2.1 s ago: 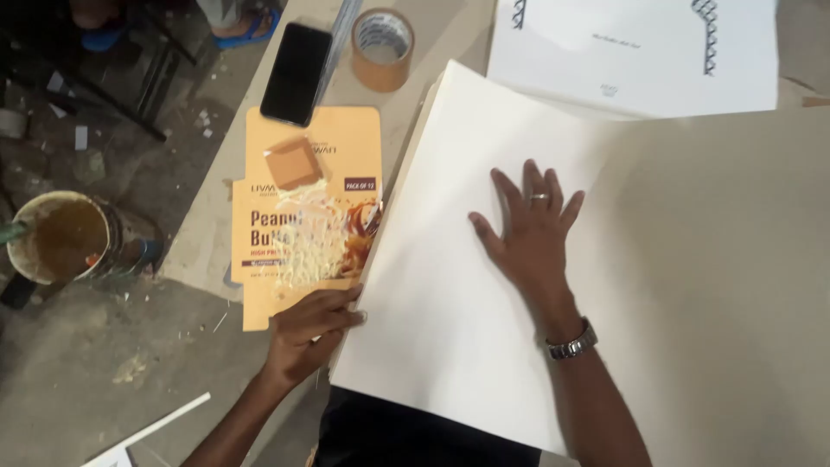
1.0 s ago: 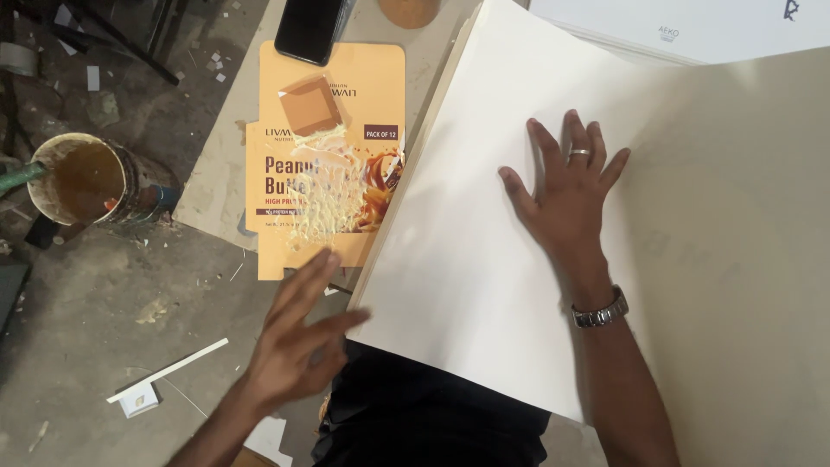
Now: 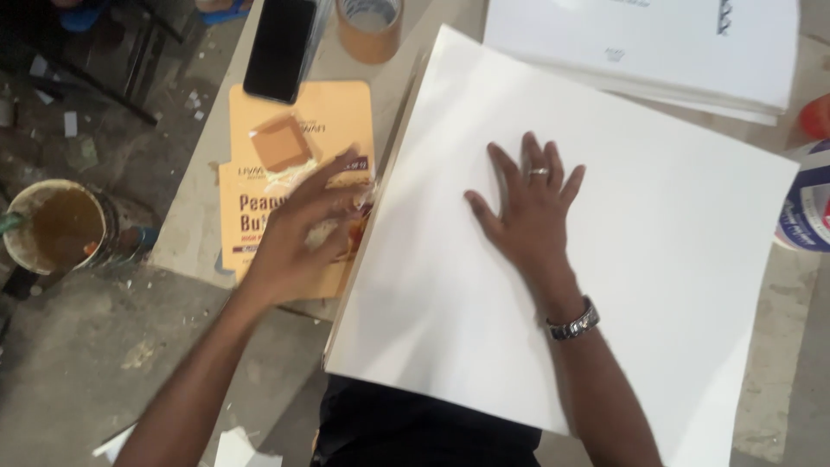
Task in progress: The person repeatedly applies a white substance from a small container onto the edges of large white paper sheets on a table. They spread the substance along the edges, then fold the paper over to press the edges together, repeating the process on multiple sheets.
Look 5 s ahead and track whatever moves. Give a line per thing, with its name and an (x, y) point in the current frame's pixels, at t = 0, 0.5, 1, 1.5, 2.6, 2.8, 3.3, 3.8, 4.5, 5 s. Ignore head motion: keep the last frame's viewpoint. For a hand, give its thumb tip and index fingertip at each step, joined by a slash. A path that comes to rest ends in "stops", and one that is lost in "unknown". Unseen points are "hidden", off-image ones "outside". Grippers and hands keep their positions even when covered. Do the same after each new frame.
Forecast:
large white paper sheet: (558, 266) (559, 265) (562, 262) (571, 254) (593, 266) (607, 272) (607, 283) (599, 276) (564, 328) (751, 49)
left hand: (345, 230)/(365, 194) (419, 59)/(441, 32) (417, 56)/(438, 30) (380, 156)/(394, 154) (311, 393)/(321, 381) (344, 388)/(357, 364) (438, 411)/(471, 334) (449, 406)/(477, 337) (475, 434)/(485, 404) (477, 376)/(482, 328)
right hand: (468, 197)/(496, 148) (466, 201)/(492, 151) (467, 201)/(494, 151) (465, 197)/(493, 148) (464, 198)/(493, 152) (468, 198)/(499, 151) (606, 161)/(579, 134) (533, 192)/(557, 156) (534, 403)/(517, 346) (604, 111)/(605, 94)

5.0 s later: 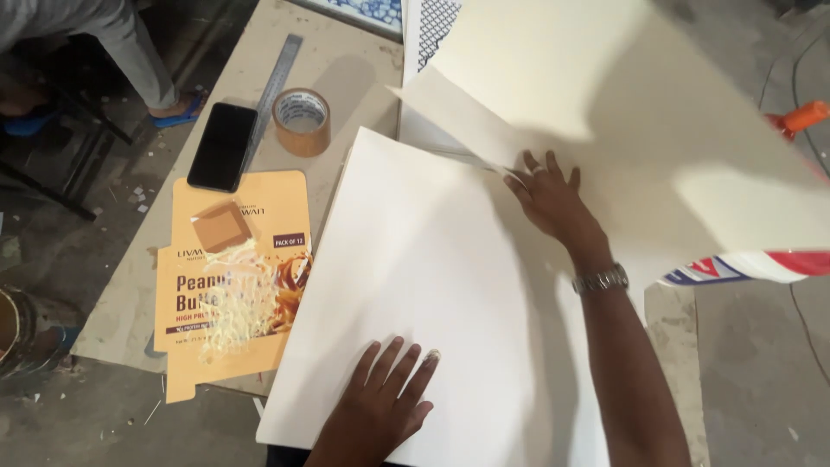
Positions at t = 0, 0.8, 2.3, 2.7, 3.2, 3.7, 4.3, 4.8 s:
large white paper sheet: (597, 136) (475, 84) (494, 81) (499, 78) (493, 74) (479, 90) (474, 82) (477, 89)
left hand: (431, 408)/(431, 357) (408, 387)/(408, 357) unknown
right hand: (510, 179)/(511, 168) (449, 146)/(470, 128) (451, 149)/(480, 123) stops

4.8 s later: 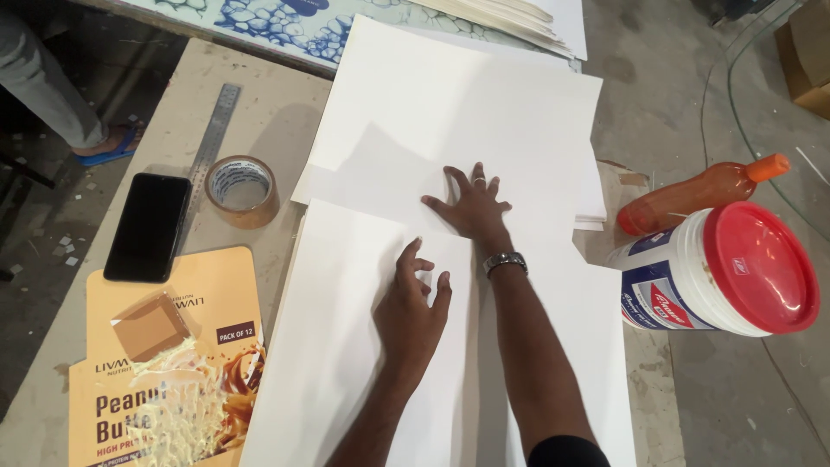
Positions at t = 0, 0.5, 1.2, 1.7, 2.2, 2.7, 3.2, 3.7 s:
large white paper sheet: (447, 136) (441, 141) (444, 142) (462, 129) (469, 124) (451, 141) (452, 136) (458, 175)
right hand: (423, 204)/(450, 170) (438, 201)/(456, 195) (444, 204)/(453, 199) (444, 204)/(456, 197) stops

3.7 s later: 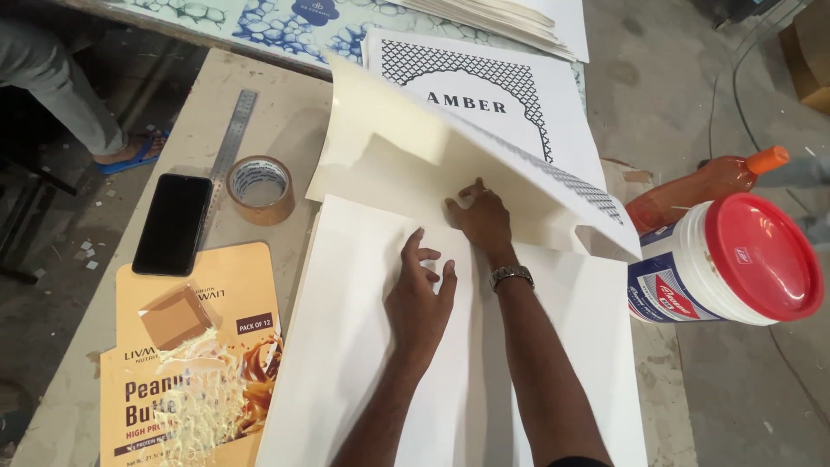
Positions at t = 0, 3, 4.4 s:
large white paper sheet: (460, 175) (470, 152) (459, 143)
left hand: (452, 268)/(420, 233) outside/(381, 316) (440, 278)/(406, 247)
right hand: (448, 202)/(464, 195) (443, 196)/(465, 182) (444, 204)/(480, 167)

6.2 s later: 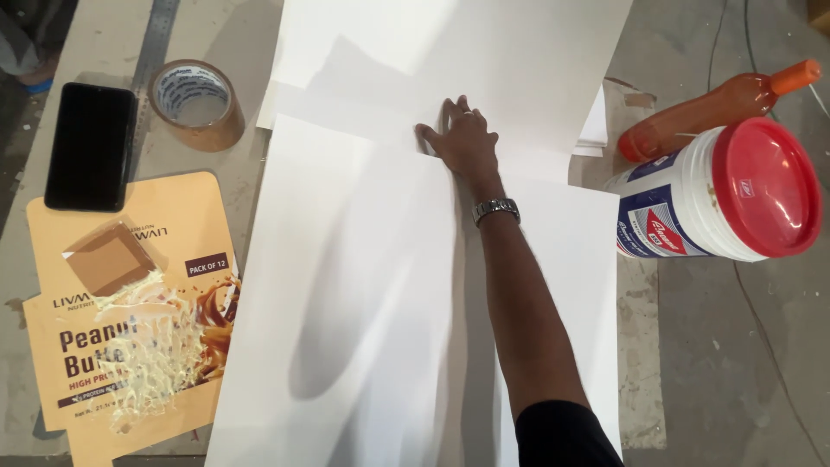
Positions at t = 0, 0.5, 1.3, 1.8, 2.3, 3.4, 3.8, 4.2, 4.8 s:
large white paper sheet: (441, 65) (455, 65) (449, 69) (449, 78) (460, 75) (453, 56) (463, 46) (462, 51) (453, 52)
left hand: outside (14, 160)/(73, 114) unknown
right hand: (417, 130)/(450, 100) (416, 134)/(449, 104) (419, 136)/(451, 106) (415, 140)/(447, 110) (417, 140)/(449, 110) (421, 146)/(452, 111) (418, 150)/(445, 106) (415, 137)/(446, 97) (415, 131)/(446, 92)

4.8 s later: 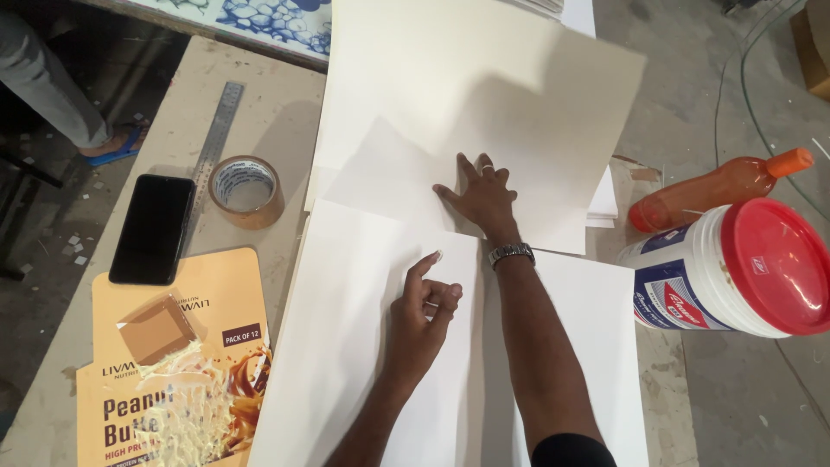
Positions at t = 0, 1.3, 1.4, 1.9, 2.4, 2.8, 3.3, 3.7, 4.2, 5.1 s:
large white paper sheet: (467, 123) (450, 378) (448, 380) (455, 409) (453, 424) (462, 399) (473, 392) stops
small brown glue spreader card: (157, 330) (157, 330) (157, 330) (157, 330) (157, 330) (157, 330) (157, 330) (194, 329) (182, 386) (178, 392)
left hand: (457, 289)/(436, 258) (436, 285)/(410, 251) (438, 308)/(404, 266) outside outside outside/(213, 464) (172, 314)/(144, 259) (178, 326)/(171, 276) (177, 422)/(120, 395) (151, 415)/(77, 382)
right hand: (434, 192)/(462, 157) (433, 260)/(445, 226) (433, 257)/(445, 224) (437, 262)/(449, 231) (434, 263)/(437, 231) (408, 277)/(432, 245) (411, 280)/(396, 265) stops

